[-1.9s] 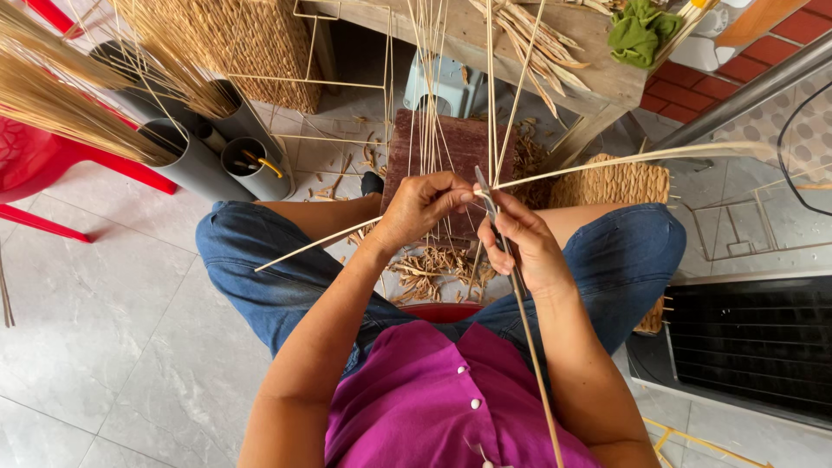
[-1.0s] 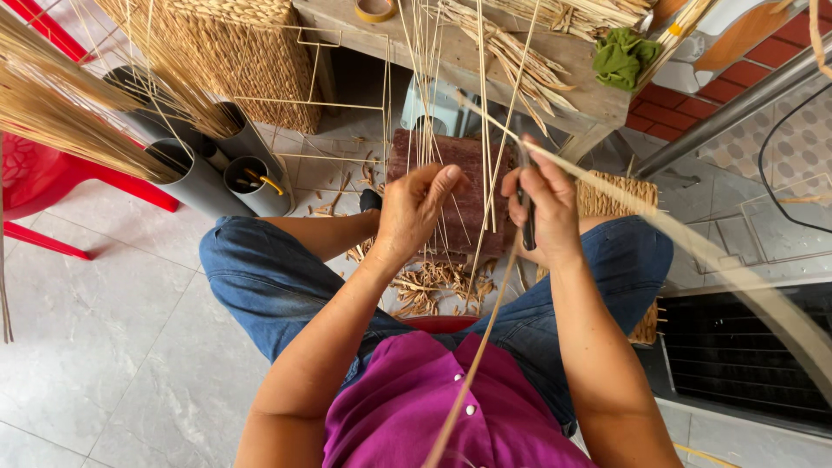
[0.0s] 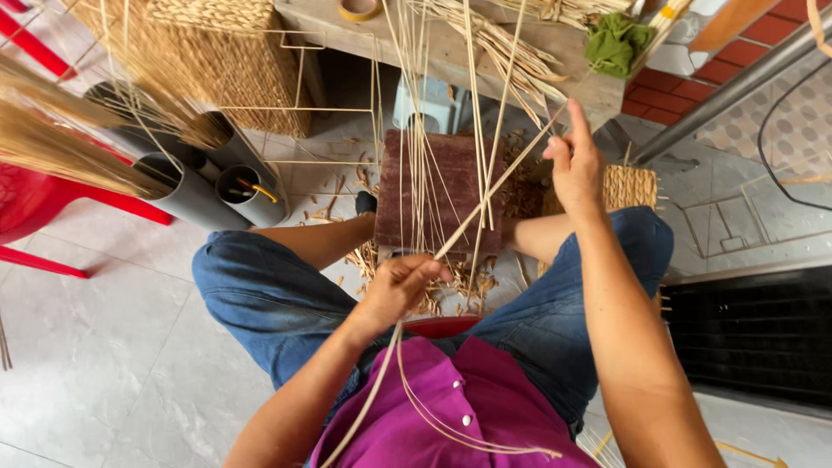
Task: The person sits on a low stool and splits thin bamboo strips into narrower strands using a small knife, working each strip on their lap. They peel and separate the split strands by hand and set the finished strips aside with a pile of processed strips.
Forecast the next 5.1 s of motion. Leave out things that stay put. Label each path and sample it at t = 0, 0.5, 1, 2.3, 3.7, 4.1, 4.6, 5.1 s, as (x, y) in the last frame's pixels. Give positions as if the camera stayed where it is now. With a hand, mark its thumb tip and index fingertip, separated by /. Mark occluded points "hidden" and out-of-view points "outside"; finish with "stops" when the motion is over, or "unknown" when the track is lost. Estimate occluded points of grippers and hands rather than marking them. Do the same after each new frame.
small black-handled knife: (556, 140) (614, 157) hidden (480, 185) (567, 137) (601, 138) (477, 168) (470, 156)
long thin bamboo strip: (422, 273) (377, 283) (429, 225) (466, 180) (511, 154) (574, 143) (467, 129) (473, 97)
left hand: (436, 266)/(450, 283) (394, 244)/(408, 251) (444, 168)/(444, 159) (445, 152)/(447, 153) (282, 135)/(287, 138) (84, 287)/(91, 287) (448, 223)/(455, 217) (432, 154)/(439, 155)
right hand: (557, 129)/(577, 86) (613, 123)/(607, 115) (435, 224)/(434, 225) (465, 171)/(458, 173) (564, 117)/(556, 122) (599, 115)/(588, 120) (460, 155)/(454, 162) (450, 137)/(447, 134)

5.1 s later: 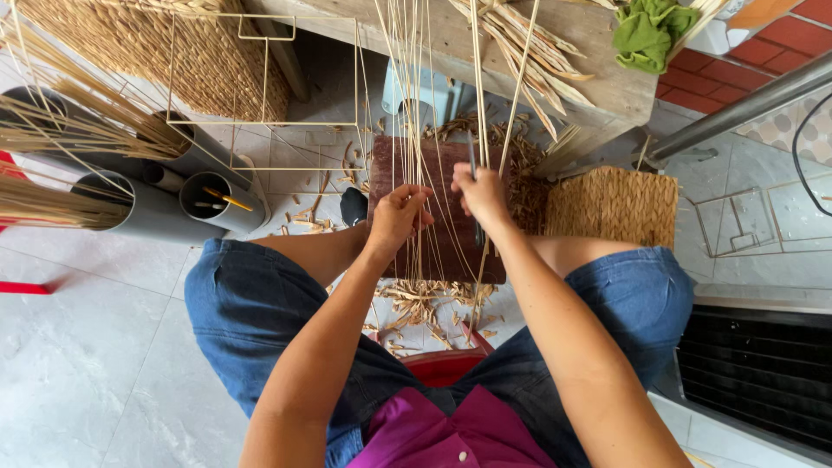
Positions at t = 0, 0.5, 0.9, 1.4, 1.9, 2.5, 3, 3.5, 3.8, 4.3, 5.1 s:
small black-handled knife: (474, 189) (464, 181) (493, 201) (513, 173) (642, 151) (701, 193) (474, 359) (509, 348) (498, 366) (638, 323) outside
long thin bamboo strip: (480, 117) (481, 113) (472, 127) (492, 159) (526, 198) (281, 178) (179, 332) (246, 390) (272, 462) (326, 432) outside
left hand: (429, 190)/(438, 189) (431, 191)/(432, 190) (437, 192)/(426, 185) (461, 252)/(468, 258) (270, 388)/(284, 379) (197, 368)/(214, 357) (352, 357)/(348, 341) (416, 416)/(429, 409) (404, 400)/(397, 379) (389, 406)/(389, 391) (405, 433)/(406, 398)
right hand: (451, 167)/(447, 159) (440, 166)/(445, 171) (465, 158)/(463, 162) (491, 158)/(490, 160) (628, 120)/(628, 125) (728, 158)/(712, 138) (445, 366)/(429, 330) (465, 337)/(461, 336) (450, 357)/(446, 353) (621, 294)/(608, 303) (461, 457)/(431, 378)

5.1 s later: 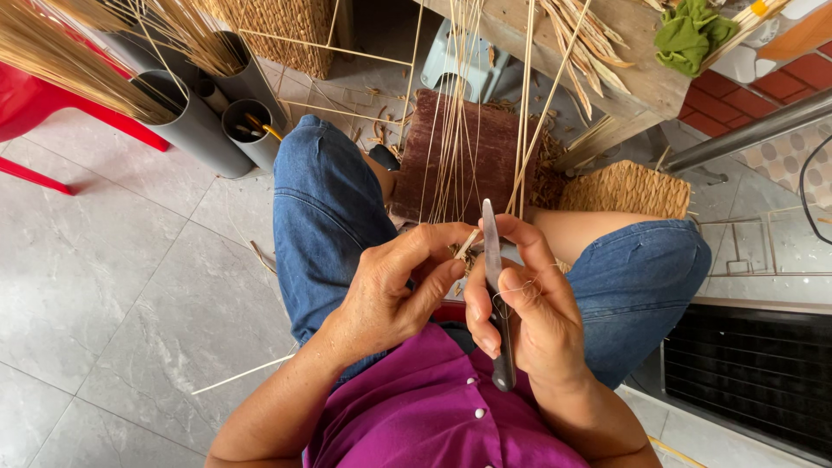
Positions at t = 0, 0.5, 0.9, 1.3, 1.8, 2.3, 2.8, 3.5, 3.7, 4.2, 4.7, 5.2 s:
left hand: (460, 265)/(469, 230) (462, 271)/(469, 230) (468, 265)/(470, 233) (467, 265)/(470, 233) (469, 265)/(470, 234) (472, 263)/(473, 236) (473, 263)/(472, 235) (477, 258)/(476, 238) stops
right hand: (515, 273)/(491, 221) (509, 281)/(490, 229) (508, 281)/(490, 229) (506, 283)/(488, 231) (506, 281)/(490, 234) stops

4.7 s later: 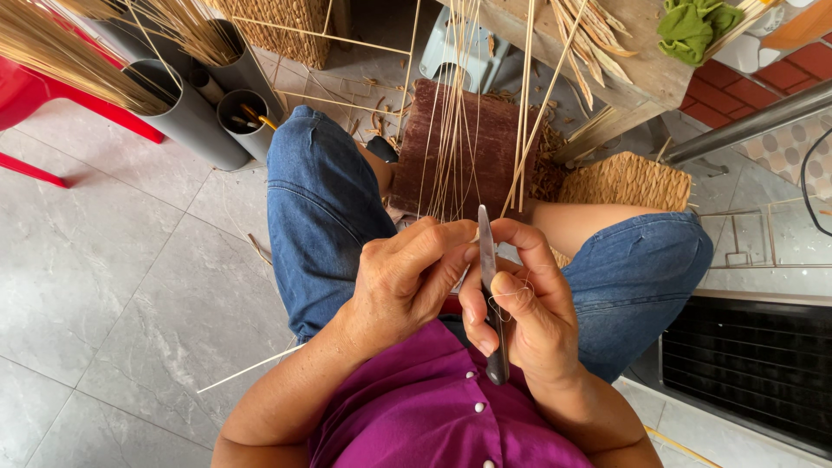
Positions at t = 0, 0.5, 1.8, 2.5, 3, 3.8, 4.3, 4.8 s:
small black-handled knife: (491, 292) (489, 291) (493, 277) (483, 294) (441, 272) (489, 229) (540, 192) (469, 243)
long thin bamboo strip: (334, 328) (338, 319) (355, 297) (398, 271) (452, 193) (491, 134) (476, 162) (389, 153)
left hand: (473, 251)/(472, 229) (472, 248)/(470, 225) (457, 240)/(459, 224) (484, 225)/(480, 213) (668, 45)/(644, 31) (485, 153)/(481, 146) (428, 204)/(425, 211) (265, 50)/(291, 40)
right hand: (508, 278)/(491, 227) (507, 277)/(486, 229) (512, 259)/(489, 215) (494, 252)/(466, 213) (440, 243)/(420, 207) (488, 189)/(467, 159) (550, 157)/(523, 127) (442, 234)/(434, 202)

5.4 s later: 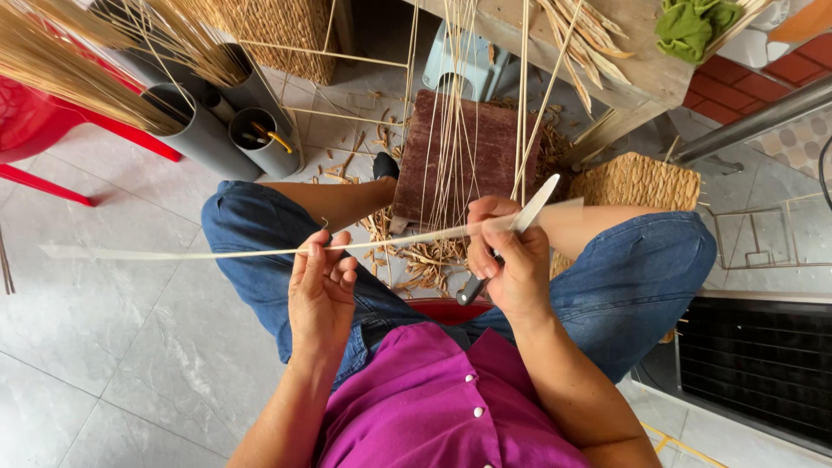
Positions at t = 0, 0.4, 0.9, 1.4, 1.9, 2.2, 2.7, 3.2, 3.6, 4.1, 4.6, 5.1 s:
small black-handled knife: (510, 239) (496, 256) (442, 259) (481, 260) (479, 293) (478, 293) (477, 295) (476, 295) (475, 292) (479, 292) (473, 281) (399, 306)
long thin bamboo strip: (318, 248) (355, 246) (318, 303) (329, 322) (334, 326) (335, 327) (338, 321) (336, 319) (335, 320) (343, 315) (393, 253) (410, 198)
left hand: (308, 247)/(320, 234) (312, 254)/(325, 244) (419, 257)/(411, 228) (443, 235)/(444, 217) (458, 247)/(461, 224) (459, 247)/(461, 225) (458, 243)/(455, 220) (456, 246)/(453, 221) (456, 246)/(450, 225) (448, 246)/(440, 229) (435, 232)/(425, 194) (506, 47)/(492, 28)
right hand: (492, 226)/(478, 214) (469, 247)/(459, 238) (416, 255)/(406, 256) (496, 241)/(457, 206) (495, 270)/(476, 213) (493, 270)/(474, 217) (492, 275)/(473, 221) (491, 273)/(470, 223) (488, 266)/(469, 223) (493, 258)/(469, 216) (476, 243)/(452, 207) (385, 271)/(365, 256)

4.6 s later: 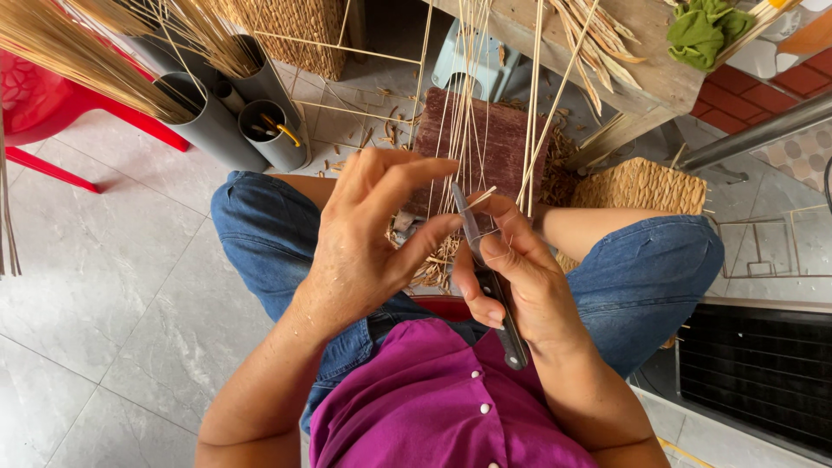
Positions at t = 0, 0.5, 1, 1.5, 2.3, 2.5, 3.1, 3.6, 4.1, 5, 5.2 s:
small black-handled knife: (487, 274) (410, 299) (476, 251) (461, 245) (453, 286) (488, 250) (507, 244) (489, 218) (487, 218) (553, 155) (559, 158)
long thin bamboo strip: (403, 247) (422, 194) (477, 156) (483, 150) (465, 109) (467, 96) (468, 73) stops
left hand: (454, 224)/(446, 185) (537, 42)/(523, 23) (481, 151)/(475, 157) (485, 148)/(489, 123) outside outside (509, 21)/(500, 0) (614, 160)/(633, 151) unknown
right hand: (493, 236)/(468, 201) (397, 263)/(377, 248) (461, 209)/(439, 190) (450, 213)/(431, 195) (434, 253)/(425, 247) (485, 221)/(473, 214) (510, 212)/(500, 206) (487, 208)/(476, 202) (487, 206)/(477, 201) (541, 117)/(542, 123) (551, 115)/(551, 120)

